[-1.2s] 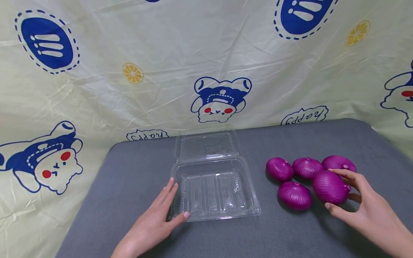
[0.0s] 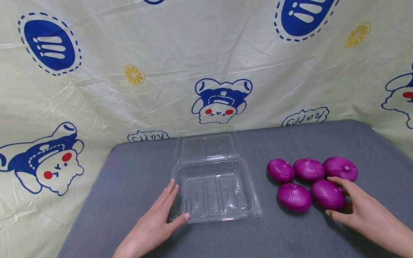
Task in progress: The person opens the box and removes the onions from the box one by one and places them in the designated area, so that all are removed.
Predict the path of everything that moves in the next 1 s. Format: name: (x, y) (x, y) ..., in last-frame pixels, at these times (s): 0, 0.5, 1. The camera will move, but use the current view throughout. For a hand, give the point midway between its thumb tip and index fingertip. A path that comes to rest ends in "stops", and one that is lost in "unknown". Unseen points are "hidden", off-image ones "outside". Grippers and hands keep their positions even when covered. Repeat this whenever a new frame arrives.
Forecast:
right hand: (328, 194) (331, 192) (317, 180)

